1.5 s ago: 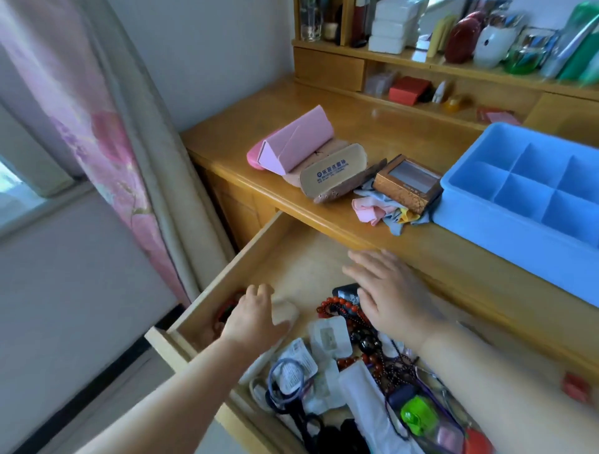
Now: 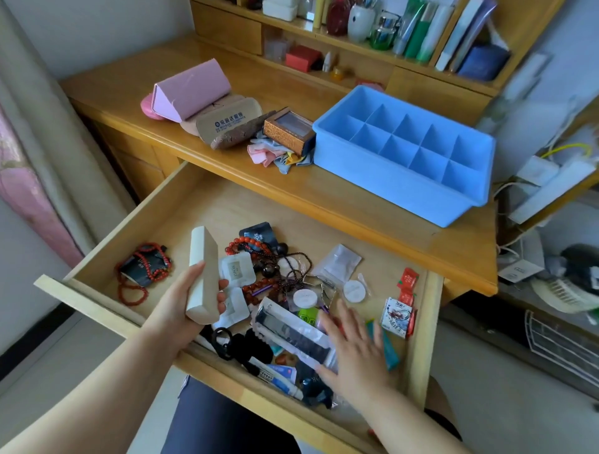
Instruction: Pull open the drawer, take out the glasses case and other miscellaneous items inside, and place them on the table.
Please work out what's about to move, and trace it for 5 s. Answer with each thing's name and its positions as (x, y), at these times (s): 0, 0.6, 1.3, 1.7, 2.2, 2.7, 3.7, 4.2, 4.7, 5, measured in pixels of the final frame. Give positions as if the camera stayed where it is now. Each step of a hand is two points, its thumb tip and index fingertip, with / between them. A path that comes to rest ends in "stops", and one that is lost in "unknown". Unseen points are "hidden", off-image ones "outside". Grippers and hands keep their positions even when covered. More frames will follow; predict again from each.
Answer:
cream glasses case: (203, 274) (281, 270) (215, 95) (242, 110) stops
wooden drawer: (257, 295) (257, 295) (257, 295) (257, 295) (257, 295) (257, 295) (255, 303) (254, 315) hidden hidden
dark spouted sample pouch: (144, 267) (144, 267) (144, 267) (144, 267) (204, 279) (200, 285) (190, 275) stops
red bead necklace: (142, 273) (142, 273) (142, 273) (142, 273) (160, 273) (175, 270) (176, 261) stops
white illustrated packet: (397, 317) (397, 317) (397, 317) (397, 317) (397, 317) (389, 328) (384, 317) stops
left hand: (206, 262)/(217, 268) (288, 293)/(273, 250) (188, 96)/(191, 88) (177, 148)/(187, 139) (211, 292)/(200, 266) (206, 291)/(195, 269) (149, 382)/(172, 336) (138, 393)/(163, 345) unknown
right hand: (313, 359)/(326, 304) (280, 260)/(280, 264) (314, 198)/(314, 191) (315, 219)/(311, 210) (328, 302)/(339, 276) (365, 293)/(390, 280) outside/(293, 444) outside/(288, 447) unknown

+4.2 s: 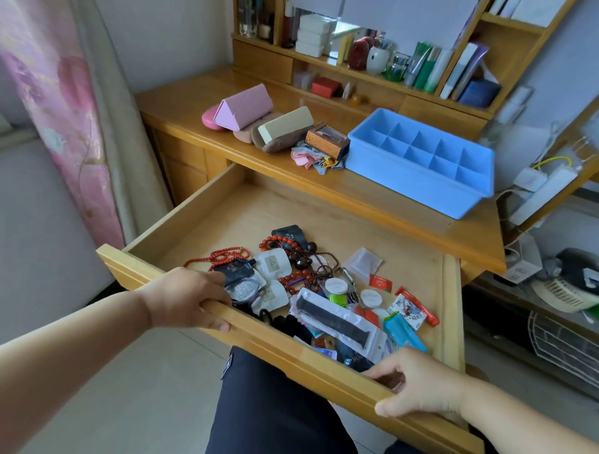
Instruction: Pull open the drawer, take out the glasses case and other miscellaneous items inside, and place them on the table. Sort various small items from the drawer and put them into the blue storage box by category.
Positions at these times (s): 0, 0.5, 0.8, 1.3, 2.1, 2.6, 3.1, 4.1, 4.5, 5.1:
wooden drawer: (299, 290) hidden hidden hidden (346, 249) stops
blue divided storage box: (419, 159) (419, 159) (419, 159) (419, 159) (419, 159) (419, 159) (441, 161) (446, 175) (453, 174) (453, 174)
dark spouted sample pouch: (289, 236) (289, 236) (289, 236) (289, 236) (304, 227) (417, 183) (474, 186) (502, 217) (495, 210) (495, 210)
dark spouted sample pouch: (233, 271) (233, 271) (233, 271) (233, 271) (233, 271) hidden hidden hidden hidden (250, 263)
clear packet with black strip: (337, 323) (337, 323) (337, 323) (340, 315) (345, 301) (345, 301) (345, 301) (345, 301) (345, 301) (345, 310)

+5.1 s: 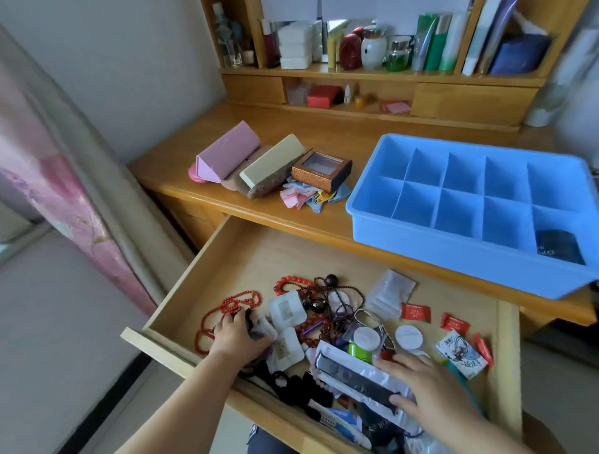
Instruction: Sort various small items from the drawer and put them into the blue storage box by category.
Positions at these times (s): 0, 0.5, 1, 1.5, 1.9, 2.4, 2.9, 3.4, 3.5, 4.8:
dark spouted sample pouch: (255, 323) (284, 310) (428, 295) (584, 234) (542, 233) (566, 244) stops
white spouted sample pouch: (285, 349) (285, 349) (285, 349) (285, 349) (285, 349) (285, 349) (285, 349) (281, 327) (282, 330) (283, 353)
clear packet with black strip: (363, 382) (365, 384) (365, 384) (365, 384) (365, 384) (366, 387) (397, 328) (423, 336) (418, 338) (402, 347)
left hand: (272, 337)/(240, 306) (283, 307)/(288, 309) (349, 340)/(371, 337) (402, 258)/(403, 218) (402, 262)/(404, 216) (331, 389)/(340, 345) (277, 317)/(283, 305) (281, 334)/(284, 327) (259, 315)/(270, 316) (388, 346)/(388, 322)
right hand: (383, 391)/(368, 349) (375, 344)/(370, 326) (432, 294)/(433, 299) (578, 211)/(584, 197) (539, 228)/(555, 229) (396, 418)/(377, 371) (441, 336)/(434, 346) (448, 357)/(442, 334) (439, 356)/(438, 335) (434, 358)/(444, 368)

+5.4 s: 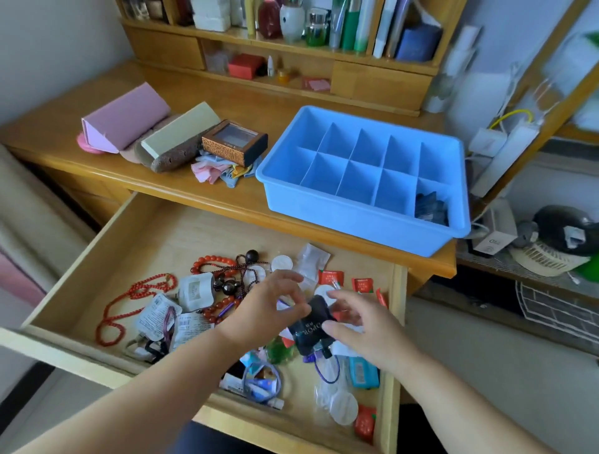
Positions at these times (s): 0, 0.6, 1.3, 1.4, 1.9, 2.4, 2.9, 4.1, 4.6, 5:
dark spouted sample pouch: (426, 207) (426, 207) (426, 207) (425, 205) (424, 205) (426, 207) (428, 216) (436, 212) (425, 216) (418, 218)
dark spouted sample pouch: (437, 212) (437, 212) (439, 218) (439, 217) (439, 218) (443, 216) (449, 209) (454, 216) (445, 222) (431, 218)
dark spouted sample pouch: (312, 326) (410, 174) (398, 162) (397, 162) (398, 168) (400, 170) (400, 170) (457, 171) (492, 164) (479, 174)
left hand: (308, 305)/(303, 310) (398, 183)/(403, 163) (390, 167)/(384, 150) (391, 168)/(384, 149) (391, 172)/(383, 154) (391, 174)/(385, 157) (392, 173)/(384, 156) (439, 152)/(459, 147) (450, 201)/(456, 190) (441, 195)/(435, 188)
right hand: (323, 324)/(320, 302) (475, 174)/(461, 170) (428, 193)/(437, 188) (423, 188)/(426, 180) (433, 194)/(441, 191) (436, 189)/(416, 183) (430, 202)/(433, 199) (440, 181)/(438, 163) (492, 173)/(497, 166) (474, 178)/(492, 149)

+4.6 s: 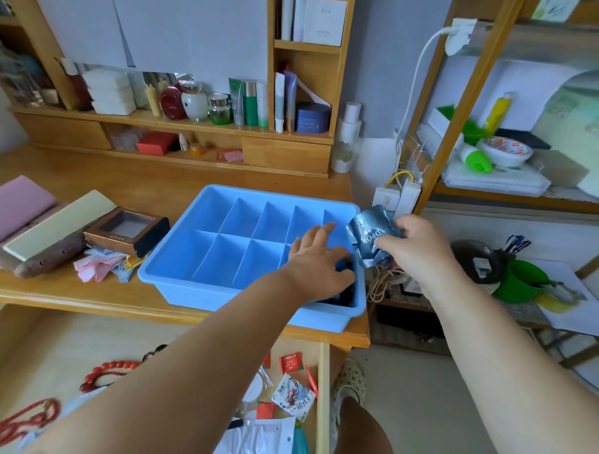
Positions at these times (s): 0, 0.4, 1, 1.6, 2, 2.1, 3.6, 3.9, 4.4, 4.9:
dark spouted sample pouch: (344, 296) (334, 291) (331, 287) (333, 283) stops
dark spouted sample pouch: (373, 236) (363, 246) (341, 281) hidden hidden hidden hidden (341, 283) stops
white spouted sample pouch: (82, 413) (82, 413) (82, 413) (82, 413) (82, 413) (82, 413) (180, 404) (204, 399) (204, 399) (337, 283)
white spouted sample pouch: hidden hidden hidden hidden outside outside hidden outside (63, 434) (260, 256)
left hand: (349, 270)/(355, 256) (342, 263)/(337, 255) (320, 266)/(324, 257) (171, 348)/(192, 335) outside outside/(47, 449) (120, 420)/(120, 435) outside/(64, 452) (48, 417)/(50, 433) (241, 233)/(234, 255)
right hand: (378, 241)/(380, 235) (363, 247)/(370, 221) (341, 254)/(339, 260) (300, 277)/(298, 282) outside/(149, 441) outside/(142, 447) (158, 395)/(157, 395) (189, 391)/(186, 388) (189, 397)/(191, 389) (337, 266)/(349, 258)

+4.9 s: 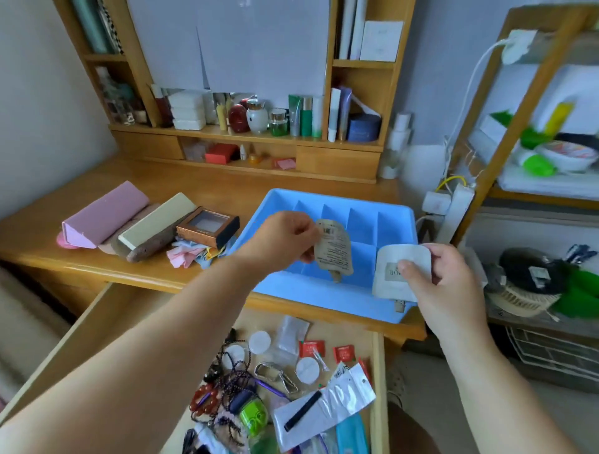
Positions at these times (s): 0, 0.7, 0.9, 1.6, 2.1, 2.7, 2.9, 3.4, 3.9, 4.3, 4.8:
white spouted sample pouch: (402, 272) (371, 270) (364, 270) (363, 274) (363, 274) (363, 274) (363, 274) (363, 274) (363, 274) (363, 274) (367, 271)
white spouted sample pouch: (332, 247) (345, 272) (346, 273) (346, 267) (346, 267) (346, 267) (346, 267) (346, 268) (345, 273) (344, 271) (347, 267)
white spouted sample pouch: hidden hidden hidden (125, 423) (176, 398) (282, 363) (328, 340) (367, 237) (358, 262) (355, 273) (357, 271)
purple hair tie: hidden hidden hidden hidden (164, 407) (234, 394) (263, 397) stops
left hand: (315, 227)/(311, 245) (344, 254)/(337, 249) (343, 248)/(331, 252) (106, 414)/(104, 395) (173, 404)/(167, 396) (223, 389)/(238, 374) (253, 380)/(260, 365) (340, 265)/(343, 256) (325, 266)/(350, 260) (329, 266)/(346, 253) (328, 267)/(348, 255)
right hand: (401, 258)/(413, 251) (369, 260)/(370, 261) (357, 258)/(368, 261) outside/(273, 453) (239, 411)/(234, 393) (295, 349)/(294, 364) (342, 328)/(344, 344) (380, 218)/(384, 231) (374, 244)/(368, 252) (362, 260)/(358, 267) (372, 261)/(374, 269)

